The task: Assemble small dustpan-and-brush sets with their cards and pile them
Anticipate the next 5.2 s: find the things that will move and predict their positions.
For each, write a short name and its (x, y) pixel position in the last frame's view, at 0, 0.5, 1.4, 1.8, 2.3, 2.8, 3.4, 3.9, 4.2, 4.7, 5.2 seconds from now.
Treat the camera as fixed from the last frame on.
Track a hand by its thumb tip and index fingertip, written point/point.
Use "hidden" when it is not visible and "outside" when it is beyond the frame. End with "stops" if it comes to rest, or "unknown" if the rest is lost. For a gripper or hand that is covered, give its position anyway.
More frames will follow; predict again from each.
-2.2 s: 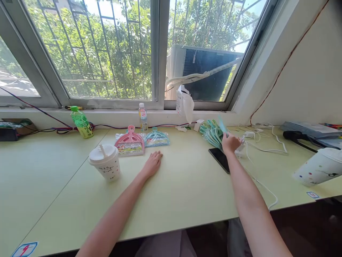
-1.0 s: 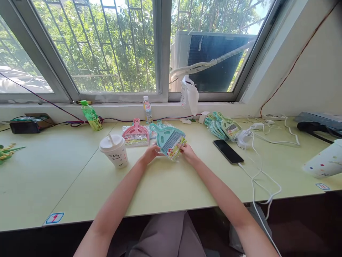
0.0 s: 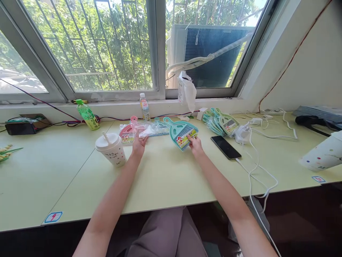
teal dustpan: (182, 133) (181, 136) (170, 140) (164, 145) (169, 155) (163, 148) (165, 151) (179, 155) (179, 156) (178, 159) (174, 151)
teal hand brush: (181, 131) (179, 134) (169, 138) (164, 145) (168, 154) (192, 145) (192, 149) (182, 155) (182, 155) (182, 158) (175, 153)
colorful printed card: (187, 138) (183, 140) (171, 147) (196, 144) (185, 146) stops
clear plastic bag: (148, 131) (134, 126) (129, 133) stops
left hand: (140, 133)/(141, 129) (138, 133)/(139, 129) (162, 141)/(162, 140) (154, 138)/(157, 140) (163, 142)/(163, 149) (151, 140)/(153, 147) (152, 145)/(153, 150) (166, 153)/(170, 148) (164, 152)/(169, 151) (166, 152)/(169, 152) (175, 151)/(173, 145)
right hand: (186, 135)/(190, 135) (185, 137)/(189, 136) (176, 141)/(178, 139) (197, 138)/(202, 130) (169, 144)/(171, 149) (193, 132)/(191, 141) (190, 141)/(193, 142) (174, 151)/(175, 150) (171, 151)/(173, 150) (171, 152)/(174, 151) (175, 141)/(176, 142)

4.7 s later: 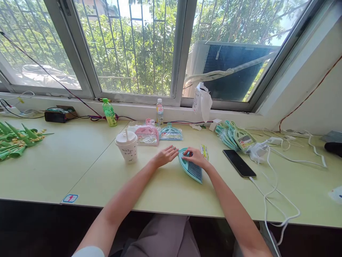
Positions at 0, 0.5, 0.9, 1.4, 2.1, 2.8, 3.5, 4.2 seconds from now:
teal dustpan: (188, 165) (184, 157) (173, 142) (174, 144) (180, 149) (179, 145) (184, 142) (187, 146)
teal hand brush: (192, 165) (185, 158) (173, 142) (174, 144) (179, 146) (178, 143) (183, 140) (186, 144)
colorful printed card: (205, 152) (205, 152) (205, 163) (199, 160) (185, 154) (183, 148) (189, 146) (192, 148)
clear plastic bag: (145, 133) (145, 133) (145, 133) (145, 133) (145, 133) (145, 133) (146, 132) (157, 133)
left hand: (177, 156)/(180, 156) (186, 156)/(184, 151) (170, 145)/(167, 140) (171, 146)/(168, 141) (179, 151)/(176, 146) (177, 151)/(175, 143) (157, 138)/(153, 130) (155, 142)/(160, 146)
right hand: (182, 157)/(184, 156) (187, 147)/(187, 148) (200, 152)/(201, 147) unknown

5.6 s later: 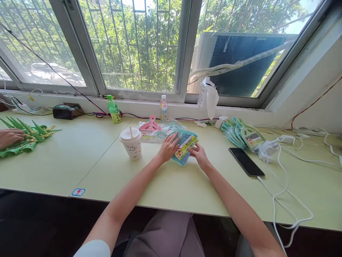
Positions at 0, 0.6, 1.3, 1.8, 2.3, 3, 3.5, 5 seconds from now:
teal dustpan: (183, 145) (184, 140) (190, 135) (189, 135) (189, 135) (192, 139) (186, 139) (186, 140)
teal hand brush: (182, 141) (184, 137) (188, 133) (188, 133) (187, 133) (191, 136) (185, 137) (184, 138)
colorful printed card: (186, 147) (188, 144) (194, 142) (194, 143) (193, 143) (194, 144) (190, 145) (189, 146)
clear plastic bag: (170, 132) (178, 134) (188, 134) (189, 135) (189, 137) (192, 142) (186, 141) (186, 143)
left hand: (179, 145)/(181, 138) (174, 136)/(173, 133) (183, 145)/(185, 143) (188, 149)/(184, 142) (186, 147)/(181, 143) (189, 151)/(189, 151) (180, 143)/(179, 141) (182, 149)/(179, 142)
right hand: (188, 147)/(189, 143) (190, 145)/(193, 141) (194, 143)/(198, 140) (193, 144)/(197, 141) (193, 145)/(197, 141) (194, 145)/(199, 142) (191, 146)/(193, 143) (192, 145)/(192, 145)

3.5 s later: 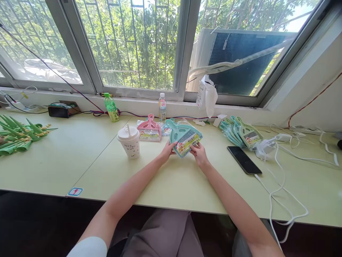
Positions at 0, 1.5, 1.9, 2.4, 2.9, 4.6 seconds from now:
teal dustpan: (184, 138) (184, 139) (178, 138) (182, 146) (178, 143) (184, 140)
teal hand brush: (183, 136) (183, 136) (177, 136) (181, 143) (178, 140) (184, 137)
colorful printed card: (189, 143) (187, 145) (180, 141) (181, 149) (178, 145) (181, 145)
clear plastic bag: (185, 140) (185, 142) (180, 140) (182, 148) (179, 144) (184, 142)
left hand: (179, 142)/(177, 140) (181, 148)/(177, 141) (170, 142)/(173, 139) stops
right hand: (189, 145)/(192, 141) (191, 144)/(190, 143) (197, 144)/(200, 133) (199, 142)/(198, 137) (193, 145)/(190, 142) unknown

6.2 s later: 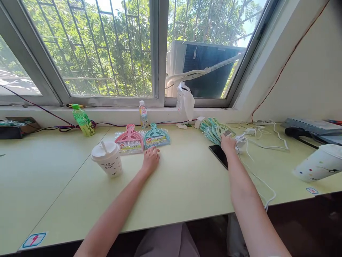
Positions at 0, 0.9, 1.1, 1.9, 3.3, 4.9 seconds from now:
olive green dustpan: (227, 133) (189, 145) (190, 144) (183, 143) (175, 151) (191, 144)
green brush with gray bristles: (227, 132) (187, 144) (189, 144) (183, 142) (174, 149) (191, 143)
colorful printed card: (230, 136) (193, 147) (193, 147) (186, 147) (178, 153) (192, 146)
clear plastic bag: (228, 133) (189, 146) (190, 146) (180, 144) (173, 150) (129, 138)
left hand: (157, 155)/(160, 152) (157, 145)/(159, 144) (157, 144)/(162, 142) (166, 143)/(171, 142) (163, 151)/(162, 143) (135, 141)/(120, 138)
right hand: (222, 140)/(221, 139) (182, 154)/(180, 152) (182, 155)/(180, 153) (174, 156)/(173, 157) (179, 150)/(182, 145) (192, 145)/(195, 143)

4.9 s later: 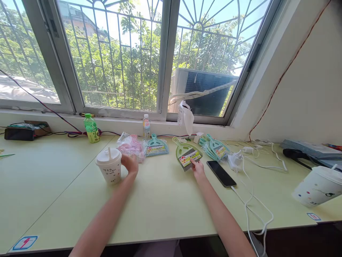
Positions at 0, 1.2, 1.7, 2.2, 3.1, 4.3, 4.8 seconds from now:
olive green dustpan: (188, 156) (164, 162) (171, 172) (162, 165) (181, 182) (178, 174) (167, 164)
green brush with gray bristles: (188, 155) (165, 164) (171, 175) (194, 165) (182, 182) (176, 175) (167, 165)
colorful printed card: (190, 158) (193, 163) (203, 166) (203, 166) (203, 166) (203, 166) (191, 169)
left hand: (136, 150)/(123, 146) (155, 156)/(157, 153) (167, 166)/(167, 160) (152, 157)/(154, 155) (167, 173)/(170, 172) (166, 165)/(166, 154) (160, 163)/(161, 159)
right hand: (190, 158)/(193, 157) (191, 161)/(194, 156) (171, 163)/(172, 165) (193, 155)/(193, 161) (174, 172)/(175, 171) (174, 163)/(177, 164) (197, 161)/(196, 157)

